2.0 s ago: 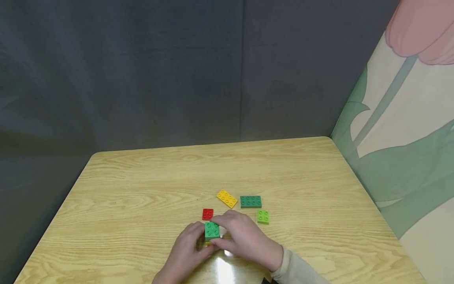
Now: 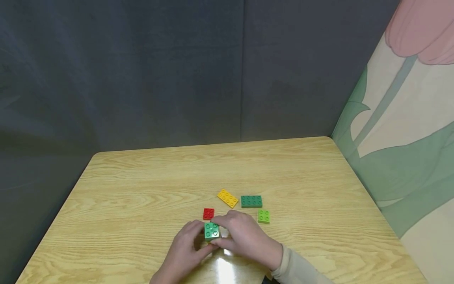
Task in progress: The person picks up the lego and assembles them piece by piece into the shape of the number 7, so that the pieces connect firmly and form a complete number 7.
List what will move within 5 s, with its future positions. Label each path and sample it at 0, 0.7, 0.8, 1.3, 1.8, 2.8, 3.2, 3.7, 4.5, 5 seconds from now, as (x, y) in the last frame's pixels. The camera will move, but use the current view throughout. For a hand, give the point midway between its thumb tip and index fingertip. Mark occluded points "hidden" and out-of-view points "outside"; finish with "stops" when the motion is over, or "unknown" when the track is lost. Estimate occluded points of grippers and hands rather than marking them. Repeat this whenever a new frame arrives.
right hand: (216, 233) (216, 234) (215, 234) (215, 234) (214, 235) (231, 218) (232, 207) (232, 202) stops

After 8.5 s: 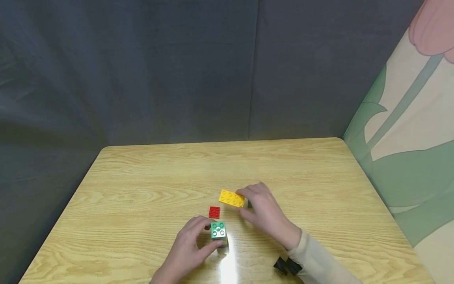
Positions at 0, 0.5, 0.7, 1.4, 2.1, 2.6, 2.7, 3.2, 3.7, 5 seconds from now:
yellow long lego brick: (232, 199) (231, 202) (231, 203) (227, 208) (216, 222) (212, 225) (212, 226) stops
right hand: (242, 201) (241, 205) (241, 206) (238, 211) (226, 224) (222, 228) stops

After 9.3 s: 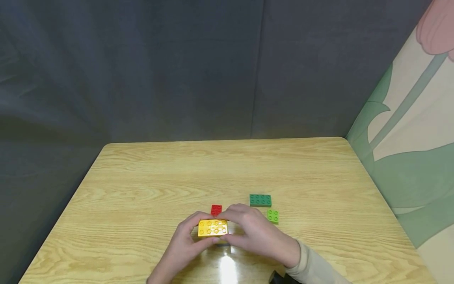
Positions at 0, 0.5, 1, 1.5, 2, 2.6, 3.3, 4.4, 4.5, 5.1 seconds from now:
left hand: (223, 230) (223, 230) (220, 231) (217, 230) (214, 225) (213, 219) (216, 211) (221, 210) stops

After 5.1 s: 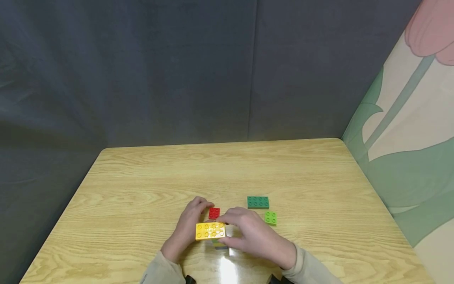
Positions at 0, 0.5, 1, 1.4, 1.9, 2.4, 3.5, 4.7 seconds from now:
red square lego brick: (214, 213) (214, 213) (214, 213) (212, 213) (208, 216) (204, 218) (191, 227) (188, 231)
left hand: (220, 212) (220, 213) (219, 213) (217, 214) (214, 219) (209, 222) (200, 230) (195, 233)

